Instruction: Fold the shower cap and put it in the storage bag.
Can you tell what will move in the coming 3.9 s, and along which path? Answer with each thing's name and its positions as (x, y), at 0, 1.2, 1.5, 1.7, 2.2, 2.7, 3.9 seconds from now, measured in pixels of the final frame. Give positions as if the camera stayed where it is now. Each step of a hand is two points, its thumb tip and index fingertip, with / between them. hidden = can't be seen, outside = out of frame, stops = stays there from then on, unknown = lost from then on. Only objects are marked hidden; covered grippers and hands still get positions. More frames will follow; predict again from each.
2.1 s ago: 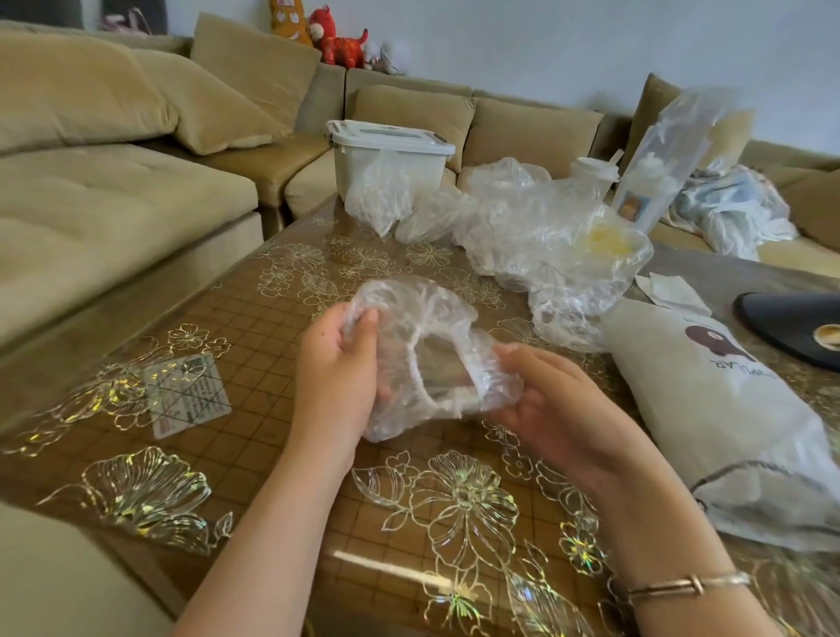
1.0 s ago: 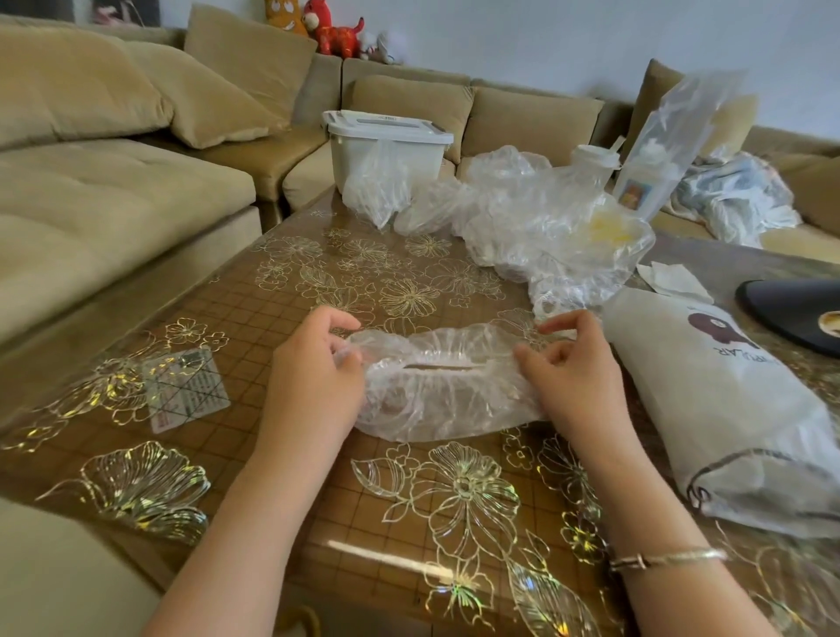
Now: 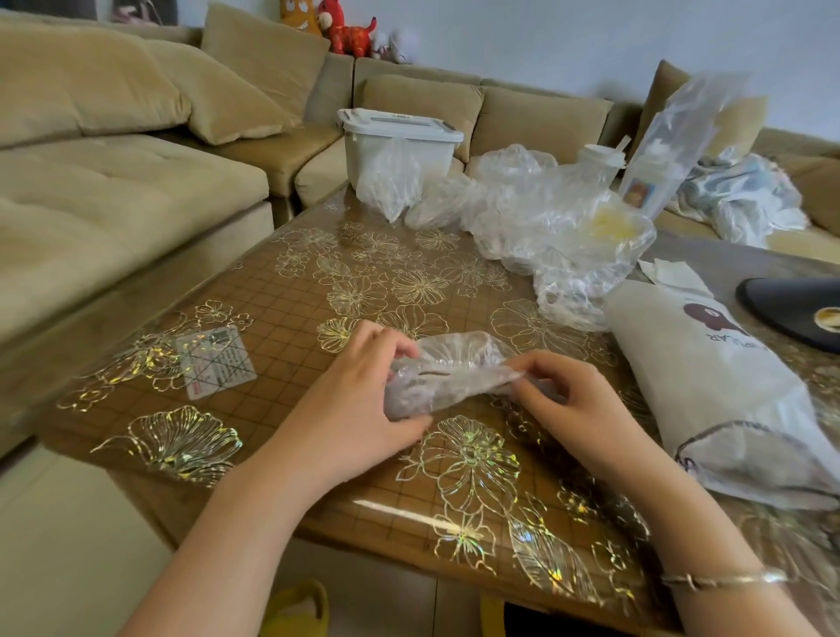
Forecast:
clear plastic shower cap: (449, 374) (465, 375) (457, 377) (453, 376) (454, 375) (450, 361) (417, 335)
left hand: (438, 416)/(425, 357) (450, 342)/(454, 315) (460, 367)/(457, 333) (453, 368)/(442, 322) (420, 348)/(417, 328) (463, 321)/(454, 307) (405, 327)/(413, 341)
right hand: (510, 378)/(496, 379) (493, 345)/(514, 354) (468, 362)/(459, 320) (467, 366)/(461, 329) (486, 375)/(504, 360) (491, 324)/(494, 318) (438, 352)/(443, 360)

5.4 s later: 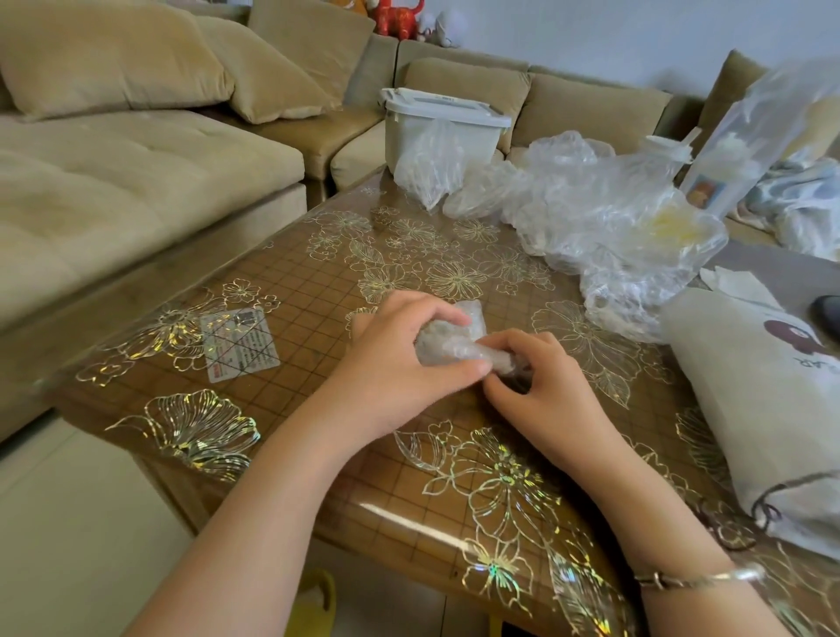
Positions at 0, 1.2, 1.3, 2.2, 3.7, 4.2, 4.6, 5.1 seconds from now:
clear plastic shower cap: (454, 341) (476, 353) (472, 353) outside hidden hidden hidden hidden
clear plastic shower cap: (616, 200) (616, 200) (616, 200) (616, 200) (616, 200) (616, 200) (613, 194) (552, 280)
white drawstring storage bag with bear print: (774, 414) (774, 414) (774, 414) (783, 411) (742, 385) (777, 411) stops
left hand: (489, 358)/(479, 323) (469, 348)/(458, 302) (465, 344)/(454, 293) (807, 530)/(770, 457) (749, 486)/(764, 470) (521, 285)/(540, 282) (485, 281)/(505, 274) (538, 266)/(469, 225)
right hand: (482, 374)/(467, 357) (482, 342)/(491, 338) (481, 342)/(488, 349) outside outside/(802, 489) (608, 278)/(590, 276) (595, 250)/(593, 240) (631, 259)/(620, 242)

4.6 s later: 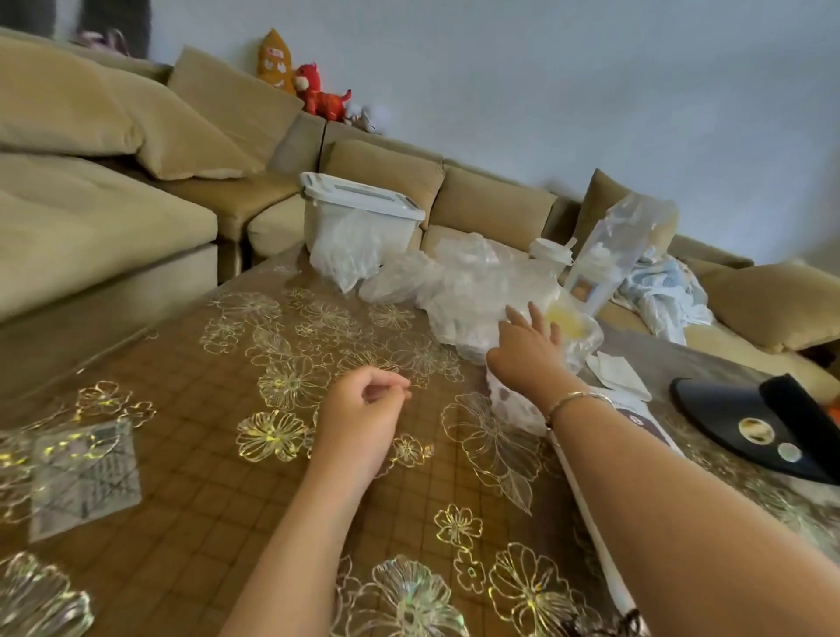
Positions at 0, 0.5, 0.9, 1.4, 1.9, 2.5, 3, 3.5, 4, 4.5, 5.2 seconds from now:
clear plastic shower cap: (512, 292) (456, 387) (429, 420) (409, 456) (392, 435) (390, 478) (407, 474) (389, 449) (379, 471) (374, 465) (372, 466)
left hand: (392, 387)/(412, 381) (437, 393)/(375, 337) (316, 367)/(383, 400) (405, 438)/(411, 429) (328, 389)/(335, 386) (346, 395)/(321, 462) (387, 407)/(391, 425) (311, 402)/(307, 361) (331, 425)/(330, 403) (354, 539)/(355, 493) (306, 434)/(298, 487)
right hand: (497, 346)/(496, 335) (519, 392)/(509, 378) (493, 418)/(522, 395) (411, 392)/(445, 384) (457, 416)/(440, 425) (468, 423)/(463, 445) (453, 420)/(466, 418) (476, 462)/(444, 434) (454, 461)/(446, 438) (435, 501)/(419, 467) (449, 445)/(458, 514)

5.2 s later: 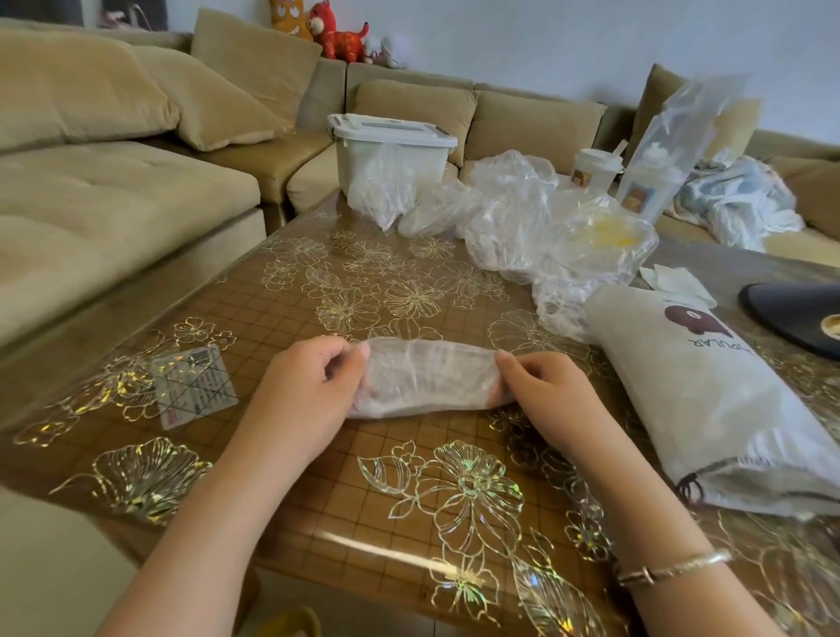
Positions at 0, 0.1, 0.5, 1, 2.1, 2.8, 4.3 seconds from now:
clear plastic shower cap: (427, 377) (424, 381) (423, 389) (444, 382) (460, 342) (419, 358) (419, 366)
left hand: (363, 342)/(362, 387) (362, 340)/(350, 385) (368, 359)/(346, 335) (441, 383)/(440, 341) (420, 324)/(424, 332) (398, 346)/(381, 313) (408, 356)/(400, 346)
right hand: (496, 349)/(509, 407) (496, 355)/(504, 405) (489, 353)/(503, 373) (456, 362)/(438, 328) (505, 324)/(498, 319) (431, 399)/(432, 344) (446, 403)/(420, 380)

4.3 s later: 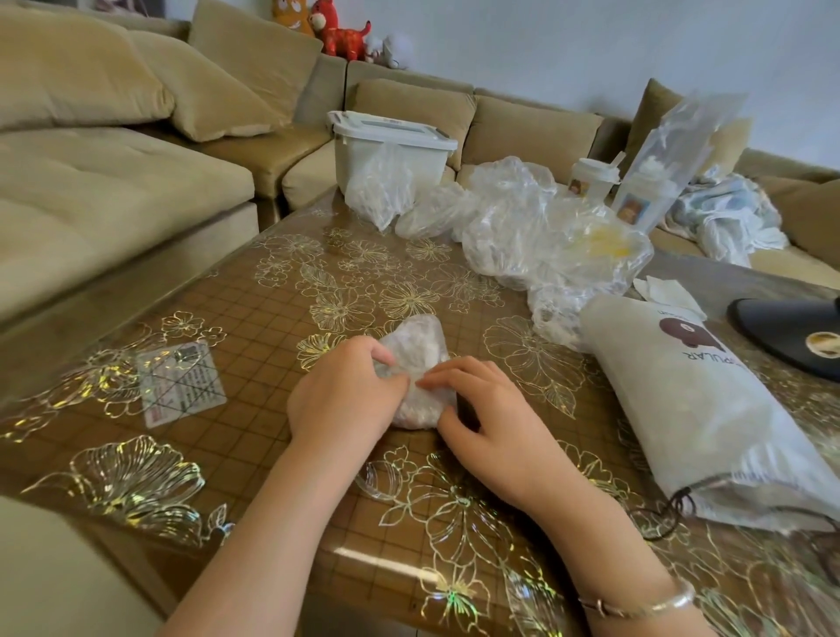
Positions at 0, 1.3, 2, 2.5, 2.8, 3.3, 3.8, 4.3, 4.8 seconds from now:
clear plastic shower cap: (415, 370) (417, 382) (426, 376) (687, 442) (782, 517) (706, 500) hidden hidden hidden
white drawstring storage bag with bear print: (701, 410) (701, 410) (701, 410) (701, 410) (683, 399) (675, 395) (661, 392) (688, 400) (697, 399)
left hand: (403, 359)/(395, 349) (393, 344)/(381, 341) (418, 345)/(395, 327) (667, 390)/(641, 367) (732, 514)/(701, 458) (686, 454)/(681, 478) (671, 471)/(678, 486) (691, 470)/(685, 468) (415, 297)/(425, 304)
right hand: (441, 408)/(415, 384) (438, 360)/(442, 368) (442, 361)/(452, 366) (713, 442)/(772, 411) (830, 543)/(822, 559) (704, 502)/(666, 488) (680, 480)/(637, 459) (809, 532)/(761, 523) (513, 312)/(500, 300)

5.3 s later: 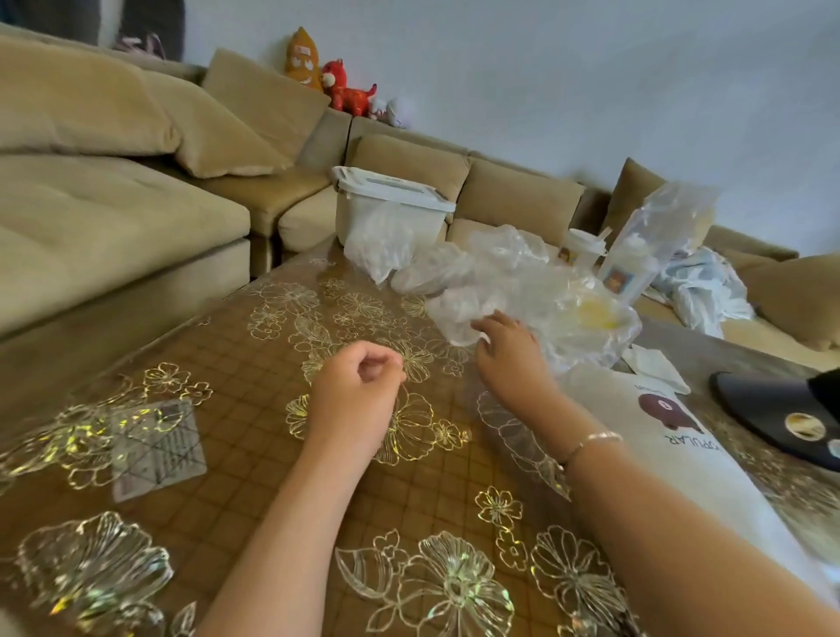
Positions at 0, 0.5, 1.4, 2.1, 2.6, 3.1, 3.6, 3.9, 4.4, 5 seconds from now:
clear plastic shower cap: (472, 310) (471, 400) (470, 383) (440, 401) (445, 427) (436, 439) (436, 437) (420, 475) (425, 476) (423, 439)
left hand: (393, 356)/(403, 352) (449, 387)/(450, 376) (443, 402)/(442, 404) (347, 349)/(351, 354) (380, 350)/(370, 402) (387, 400)/(385, 414) (360, 379)/(351, 397) (367, 420)/(333, 371) (391, 493)/(400, 455) (365, 408)/(355, 458)
right hand: (483, 338)/(472, 319) (523, 395)/(533, 396) (498, 382)/(495, 377) (520, 419)/(530, 417) (510, 402)/(511, 418) (517, 399)/(508, 415) (521, 412)/(518, 414) (491, 439)/(489, 406) (468, 540)/(449, 474) (488, 430)/(484, 475)

